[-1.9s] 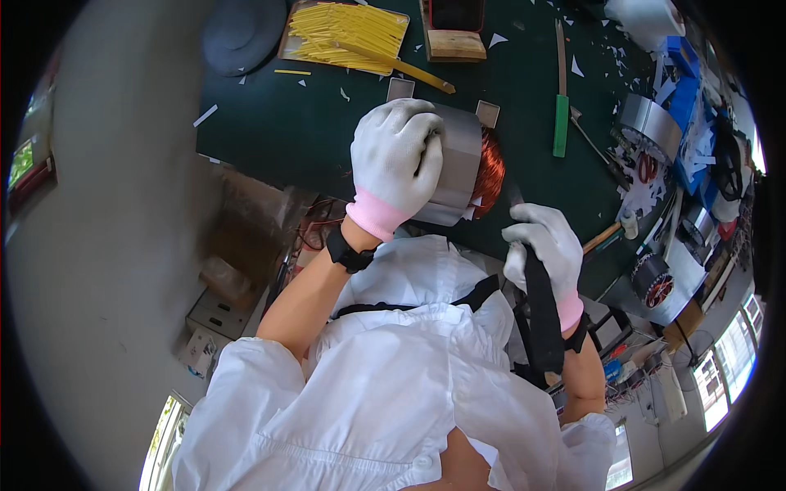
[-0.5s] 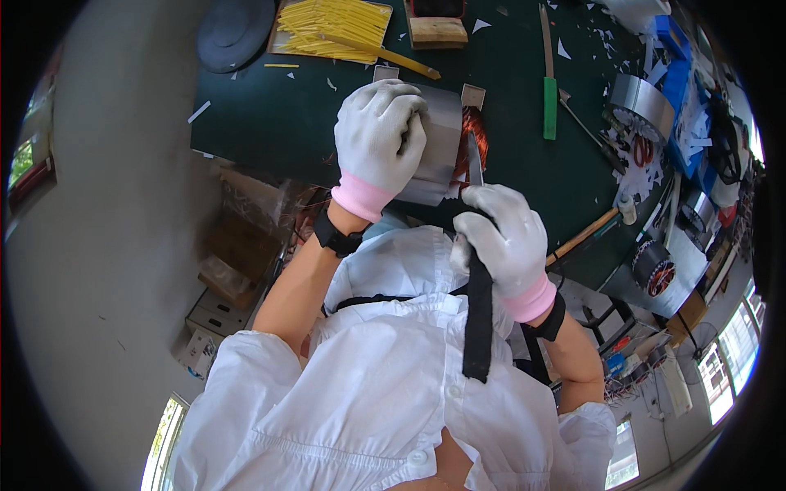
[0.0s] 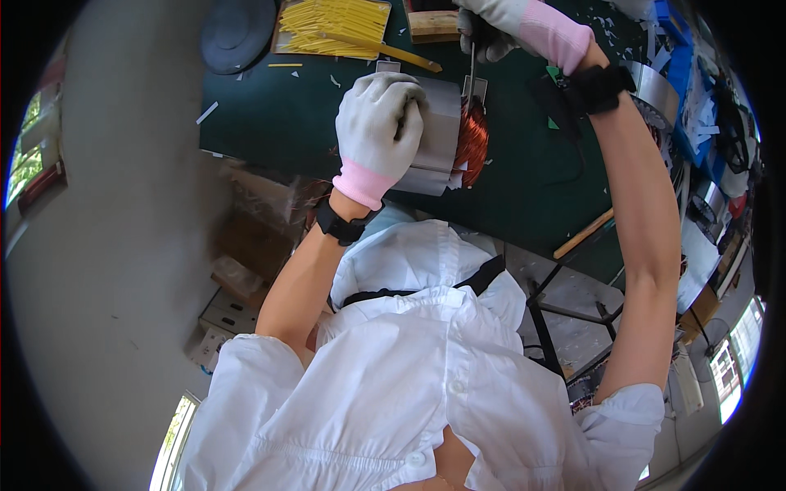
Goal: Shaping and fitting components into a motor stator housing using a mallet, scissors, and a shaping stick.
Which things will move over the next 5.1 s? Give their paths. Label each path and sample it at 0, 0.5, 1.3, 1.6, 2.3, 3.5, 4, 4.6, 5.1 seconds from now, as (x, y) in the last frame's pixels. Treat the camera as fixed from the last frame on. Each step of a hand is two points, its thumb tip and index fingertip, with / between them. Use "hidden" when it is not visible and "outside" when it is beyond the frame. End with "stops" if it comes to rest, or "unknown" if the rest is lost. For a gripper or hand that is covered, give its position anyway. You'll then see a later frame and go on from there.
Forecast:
steel motor stator with copper windings: (432, 137) (429, 138) (434, 136) (434, 136) (432, 135) (410, 129) (412, 125) (404, 125) (413, 127)
knife with black taped handle: (473, 43) (589, 114) (482, 278) (468, 278) (478, 265) (536, 200) (517, 129) (573, 158) (479, 87)
left hand: (411, 105)/(416, 98) (401, 102)/(410, 99) (414, 113)/(424, 102) (419, 118)/(429, 104) (415, 119)/(429, 103) (346, 76)/(387, 96) (356, 134)/(366, 122) (345, 131)/(359, 121) (356, 130)/(370, 118)
right hand: outside/(464, 34) (532, 96)/(523, 122) (473, 224)/(470, 216) (454, 216)/(455, 209) (474, 198)/(461, 193) (524, 200)/(531, 191) (517, 139)/(523, 136) (564, 163)/(567, 168) (489, 115)/(492, 102)

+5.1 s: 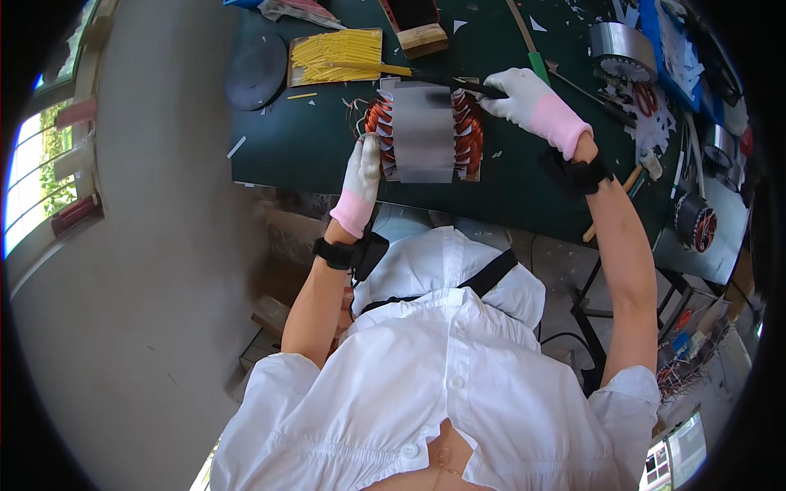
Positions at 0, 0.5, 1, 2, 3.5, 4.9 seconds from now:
knife with black taped handle: (476, 88) (485, 95) (574, 135) (534, 215) (589, 133) (589, 133)
left hand: (372, 142)/(384, 131) (370, 136)/(385, 138) (383, 146)/(389, 143) (430, 109)/(438, 95) (455, 144)/(455, 118) (468, 153)/(464, 131)
right hand: (485, 105)/(487, 95) (475, 120)/(480, 112) (567, 141)/(572, 145) (496, 176)/(509, 175) (635, 141)/(634, 136) (531, 116)/(532, 98)

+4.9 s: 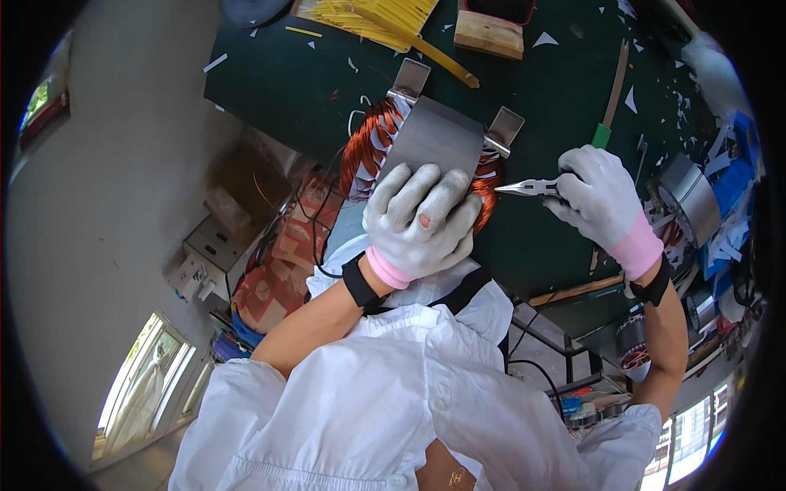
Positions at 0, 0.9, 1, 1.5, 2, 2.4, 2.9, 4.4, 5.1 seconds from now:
steel motor stator with copper windings: (427, 153) (425, 150) (425, 151) (425, 151) (427, 152) (425, 154) (428, 171) (425, 179) (425, 179)
needle-nose pliers: (543, 188) (535, 183) (536, 185) (528, 182) (531, 195) (548, 154) (567, 145) stops
dark round turntable disc: (255, 6) (255, 6) (255, 6) (255, 6) (255, 6) (255, 6) (255, 6) (255, 6) outside
left hand: (460, 220)/(470, 198) (461, 223)/(475, 202) (463, 222)/(476, 202) (461, 220)/(476, 202) (494, 234)/(463, 218) (481, 227)/(463, 224) (361, 84)/(357, 82) (223, 15)/(230, 13) outside
right hand: (556, 204)/(570, 193) (553, 194)/(564, 182) (553, 192)/(565, 181) (545, 186)/(556, 174) (529, 210)/(540, 221) (541, 176)/(534, 178) (442, 237)/(456, 208) (500, 279)/(494, 273) (439, 303)/(443, 302)

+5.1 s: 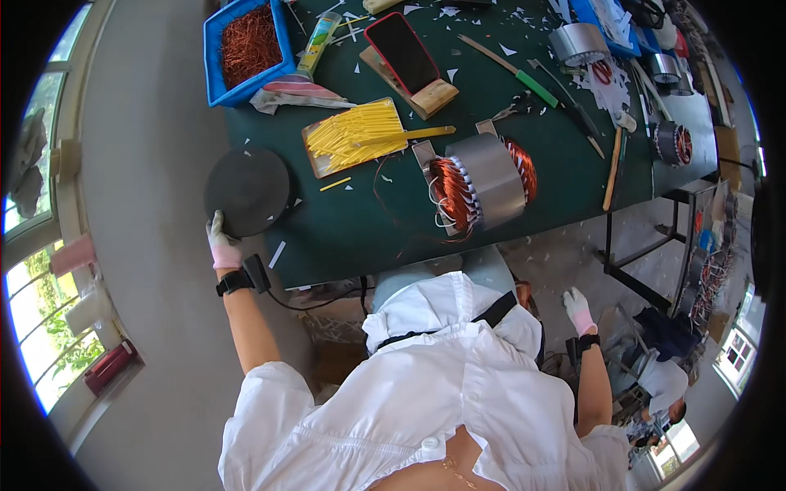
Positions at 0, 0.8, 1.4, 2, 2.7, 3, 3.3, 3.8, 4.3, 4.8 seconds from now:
steel motor stator with copper windings: (484, 182) (484, 182) (480, 180) (560, 154) (580, 174) stops
dark round turntable disc: (248, 191) (564, 190) (566, 162) (569, 185) (532, 158) stops
pale wooden shaping stick: (383, 4) (383, 4) (383, 4) (383, 4) (383, 4) (383, 4) (383, 4) outside (592, 109) (609, 145)
left hand: (217, 210)/(219, 207) (541, 235)/(534, 219) (419, 182)/(422, 180) (574, 180)/(560, 176) (568, 115)/(565, 124) (431, 119)/(451, 130) (397, 175)/(414, 187) (443, 212)/(444, 215) (579, 168)/(564, 133) (617, 187)/(597, 170)
right hand: (565, 295)/(566, 293) (597, 173)/(583, 162) (525, 181)/(506, 166) (553, 201)/(551, 181) (601, 147)/(586, 145) (627, 164)/(620, 172) (708, 67)/(700, 51) outside (624, 146)/(635, 135) (612, 208)/(615, 167)

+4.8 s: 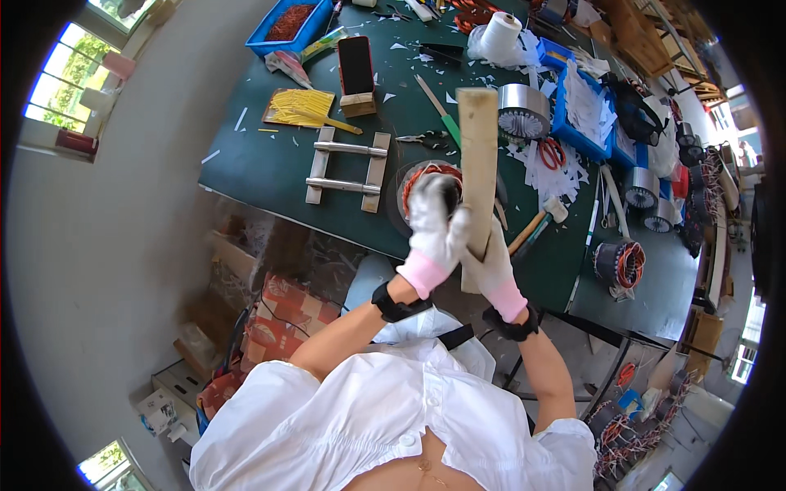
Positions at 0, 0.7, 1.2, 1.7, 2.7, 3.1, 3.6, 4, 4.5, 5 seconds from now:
steel motor stator with copper windings: (432, 194) (433, 196) (428, 196) (442, 198) (436, 195) (441, 193) (449, 193) (447, 197) (443, 200) (436, 202)
pale wooden shaping stick: (478, 178) (495, 115) (563, 67) (583, 163) (639, 84) (601, 54) (630, 196) (620, 198) (487, 179) (481, 150)
left hand: (457, 209)/(435, 181) (423, 206)/(394, 182) (413, 207)/(387, 182) (420, 197)/(413, 171) (415, 187)/(407, 159) (420, 193)/(405, 165) (427, 197)/(408, 170) (431, 201)/(408, 172) (427, 196)/(405, 171) (421, 196)/(406, 177)
right hand: (464, 249)/(484, 209) (530, 202)/(546, 169) (558, 167)/(567, 153) (533, 176)/(548, 164) (588, 145)/(600, 132) (574, 153)/(584, 150) (547, 185)/(560, 174) (543, 192)/(559, 188) (500, 236)/(520, 224) (524, 215)/(543, 197)

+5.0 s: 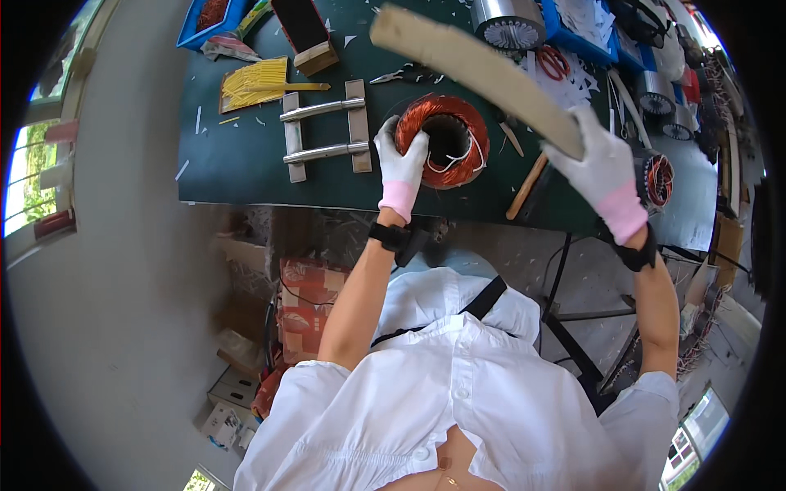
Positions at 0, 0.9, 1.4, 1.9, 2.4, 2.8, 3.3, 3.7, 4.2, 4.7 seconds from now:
steel motor stator with copper windings: (442, 140) (438, 150) (434, 146) (430, 148) (437, 145) (433, 143) (431, 137) (426, 135) (443, 129) (436, 139)
pale wooden shaping stick: (485, 74) (495, 124) stops
white mallet with green handle: (539, 190) (539, 190) (539, 190) (539, 190) (539, 190) (567, 143) (372, 113) outside (346, 70) (356, 51)
left hand: (424, 138)/(400, 120) (418, 149)/(400, 146) (394, 149)/(385, 145) (397, 143)/(391, 143) (414, 139)/(414, 112) (403, 133)/(402, 111) (397, 120)/(401, 100) (400, 141)/(403, 126) (413, 145)/(416, 140) (407, 144)/(412, 135)
right hand: (552, 145)/(570, 120) (461, 169)/(469, 153) (430, 205)/(425, 186) (454, 216)/(446, 197) (554, 191)/(572, 165) (570, 194)/(587, 173) (581, 176)/(572, 159) (565, 26)/(556, 17) (566, 128)/(569, 123) (551, 115)/(563, 132)

